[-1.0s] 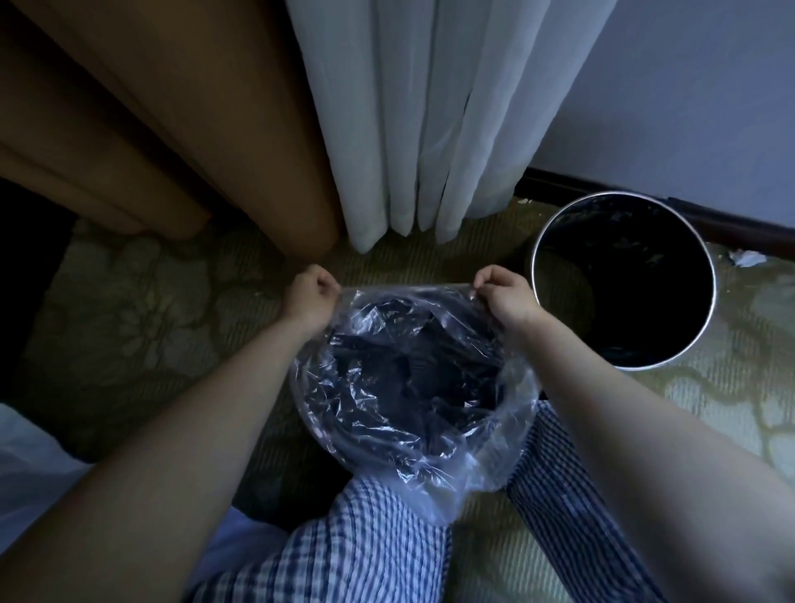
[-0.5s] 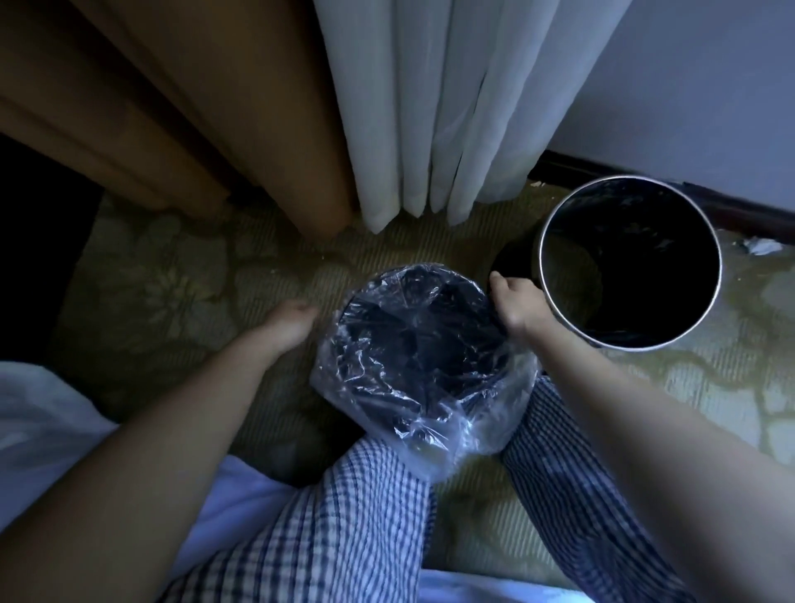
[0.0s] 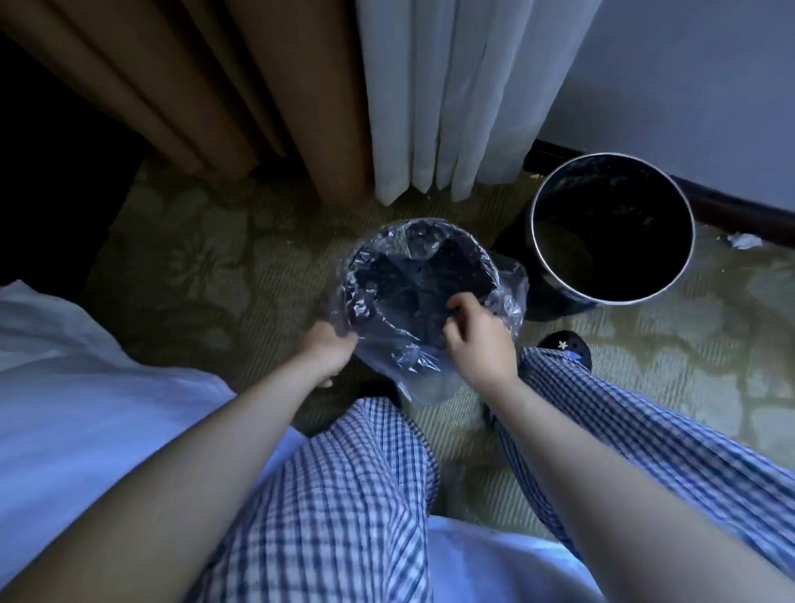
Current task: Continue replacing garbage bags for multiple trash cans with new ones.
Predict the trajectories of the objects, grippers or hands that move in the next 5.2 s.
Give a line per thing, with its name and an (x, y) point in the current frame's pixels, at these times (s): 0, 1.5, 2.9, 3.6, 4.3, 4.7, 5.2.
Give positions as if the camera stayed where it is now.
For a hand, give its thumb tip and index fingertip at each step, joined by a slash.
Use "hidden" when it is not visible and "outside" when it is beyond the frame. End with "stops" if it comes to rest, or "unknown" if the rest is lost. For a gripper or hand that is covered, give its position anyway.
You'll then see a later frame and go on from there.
black trash can sleeve with silver rim: (606, 231) (606, 231) (606, 231) (604, 234) (594, 239) (701, 209) (632, 215)
left hand: (356, 329)/(345, 348) (354, 241)/(360, 268) (338, 270)/(333, 281) (537, 229)/(514, 246) (556, 234)/(529, 232) (618, 187)/(607, 203) (402, 162)/(362, 253)
right hand: (450, 320)/(449, 303) (387, 292)/(399, 280) (421, 291)/(409, 295) (662, 261)/(655, 270) (678, 270)/(678, 281) outside outside

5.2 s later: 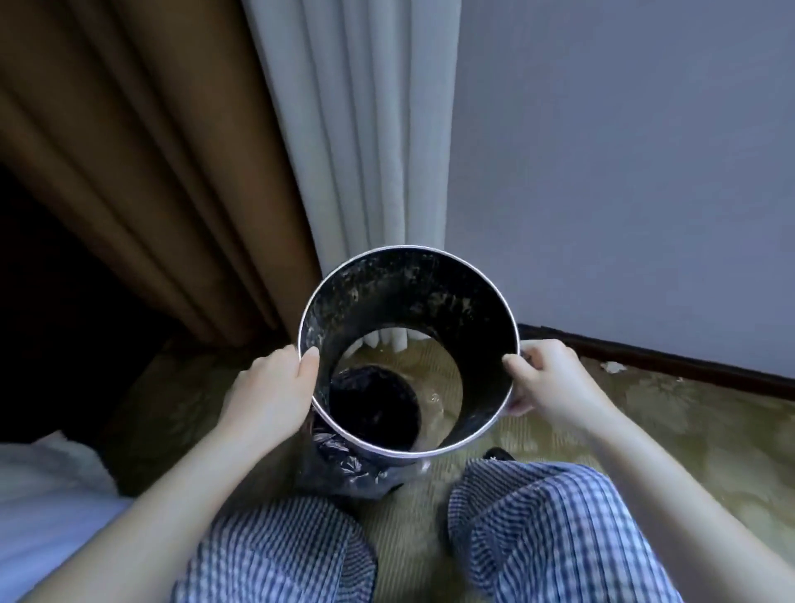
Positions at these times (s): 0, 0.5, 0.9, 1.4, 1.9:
black trash can sleeve with silver rim: (407, 352) (356, 389) (360, 398) (365, 423) (358, 415)
left hand: (311, 340)/(301, 372) (271, 393)/(270, 424) (289, 405)/(290, 430) (318, 439)/(306, 454) (328, 405)/(322, 424)
right hand: (510, 361)/(509, 387) (436, 384)/(432, 406) (430, 392)/(425, 409) (419, 424)/(421, 438) (412, 397)/(421, 409)

